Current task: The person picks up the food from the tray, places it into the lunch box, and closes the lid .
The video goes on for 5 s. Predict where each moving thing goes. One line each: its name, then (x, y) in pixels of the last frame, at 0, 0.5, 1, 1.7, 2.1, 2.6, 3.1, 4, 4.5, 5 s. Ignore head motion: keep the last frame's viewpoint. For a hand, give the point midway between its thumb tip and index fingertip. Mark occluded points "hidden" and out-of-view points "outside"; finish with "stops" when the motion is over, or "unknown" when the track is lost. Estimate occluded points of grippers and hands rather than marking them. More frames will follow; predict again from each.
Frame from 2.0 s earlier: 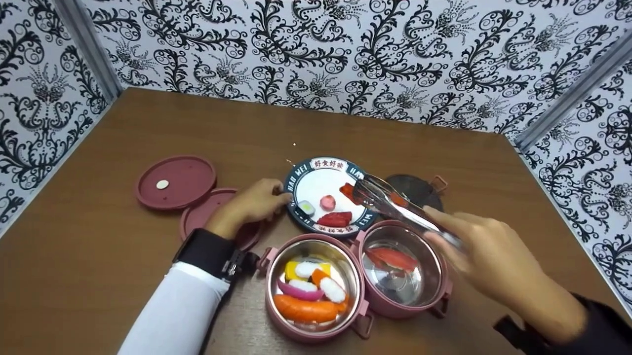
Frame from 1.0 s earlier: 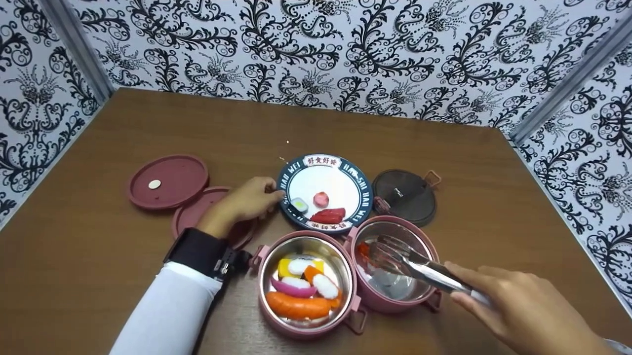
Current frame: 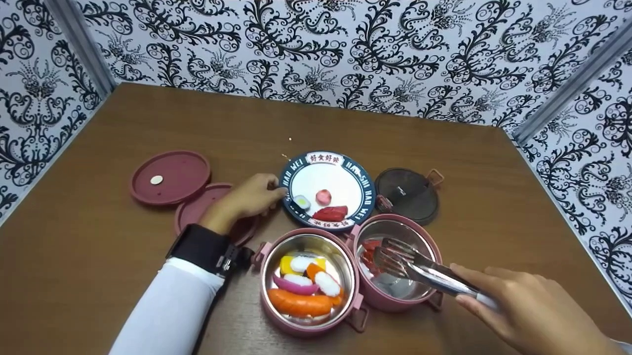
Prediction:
metal tongs with white handles: (438, 276) (437, 276) (434, 248) (381, 206) (372, 205) (369, 206) (370, 207) (416, 239) (447, 276) (450, 283)
small round pink toy food: (324, 197) (324, 197) (324, 197) (324, 197) (324, 197) (324, 197) (325, 196) (354, 207) (391, 247) (402, 267)
right hand: (456, 286) (453, 287) (446, 259) (386, 212) (374, 208) (373, 210) (375, 214) (432, 251) (461, 287) (466, 295)

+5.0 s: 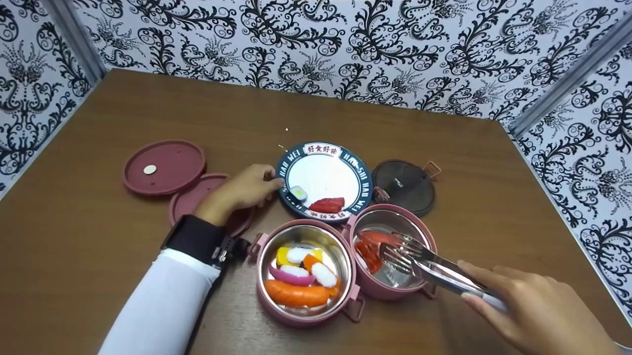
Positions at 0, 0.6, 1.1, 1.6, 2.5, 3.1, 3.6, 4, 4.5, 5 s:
metal tongs with white handles: (446, 274) (435, 252) (409, 222) (381, 204) (372, 200) (371, 199) (371, 199) (372, 195) (400, 206) (453, 265)
dark red toy meat slice: (327, 205) (327, 205) (327, 205) (327, 205) (327, 205) (326, 200) (325, 198) (326, 191) (343, 193) (387, 249)
right hand: (462, 286) (444, 261) (421, 231) (392, 209) (376, 204) (373, 204) (373, 204) (377, 200) (415, 216) (465, 274)

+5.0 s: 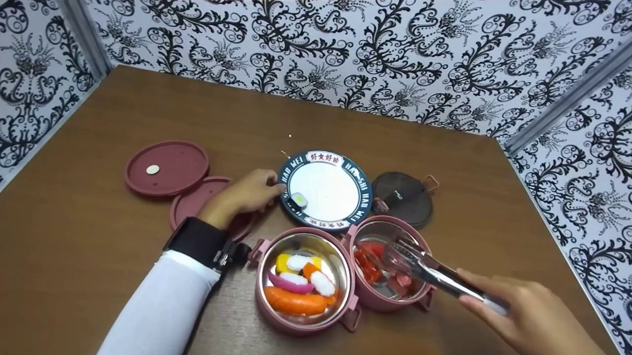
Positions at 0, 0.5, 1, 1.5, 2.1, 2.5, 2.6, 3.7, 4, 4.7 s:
metal tongs with white handles: (450, 279) (454, 276) (397, 222) (350, 207) (345, 204) (350, 203) (352, 201) (445, 282) (443, 290) (453, 239)
toy sushi roll with green center: (298, 200) (298, 200) (298, 200) (298, 200) (298, 200) (310, 193) (312, 190) (389, 256) hidden hidden
right hand: (461, 289) (463, 285) (411, 229) (357, 209) (350, 208) (356, 208) (358, 207) (463, 293) (459, 300) (470, 249)

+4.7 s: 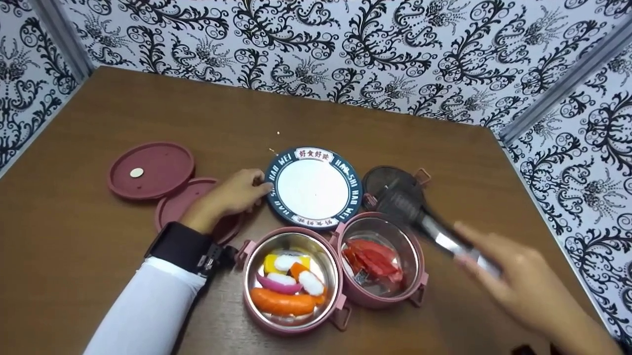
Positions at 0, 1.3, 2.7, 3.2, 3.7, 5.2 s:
metal tongs with white handles: (442, 235) (470, 221) (478, 225) stops
round pink lid: (187, 205) (187, 205) (187, 205) (187, 205) (187, 205) (368, 230)
left hand: (271, 193) (271, 192) (270, 193) (269, 196) (249, 225) (413, 287)
right hand: (459, 245) (466, 213) (392, 211) (385, 206) (393, 205) (392, 195)

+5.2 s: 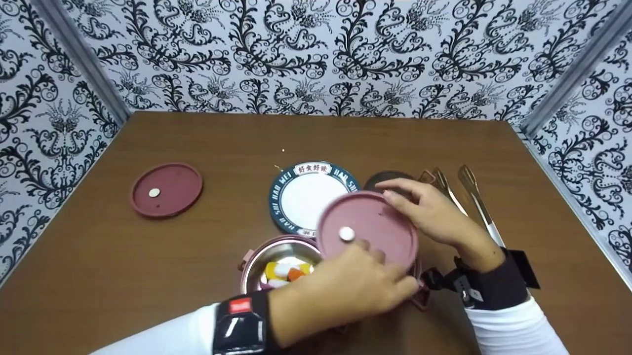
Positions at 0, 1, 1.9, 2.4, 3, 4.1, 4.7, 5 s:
round pink lid: (366, 235) (380, 258) (379, 259) (378, 260) (379, 260) (387, 254) stops
left hand: (399, 285) (389, 287) (366, 261) (367, 260) (370, 259) (369, 251) (315, 192) (228, 186)
right hand: (380, 197) (383, 226) (377, 246) (376, 249) (377, 248) (388, 240) (380, 245) (380, 243)

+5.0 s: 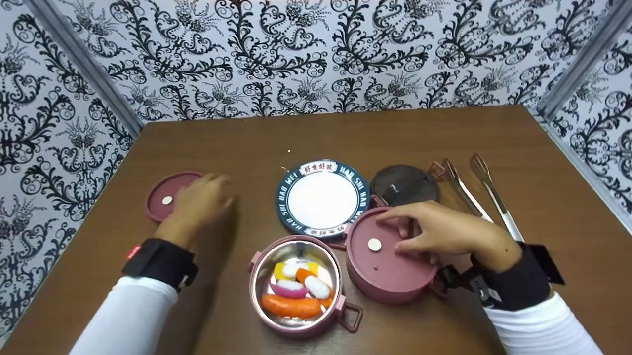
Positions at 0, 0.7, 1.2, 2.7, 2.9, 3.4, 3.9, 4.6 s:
round pink lid: (176, 195) (179, 196) (190, 216) (294, 277) (296, 276) (295, 277) (292, 281) (287, 280)
left hand: (235, 190) (202, 214) (210, 224) (312, 311) (312, 311) (316, 323) (323, 276) (324, 276)
right hand: (387, 240) (386, 238) (386, 240) (383, 237) (382, 235) (383, 239) (331, 291) (325, 290)

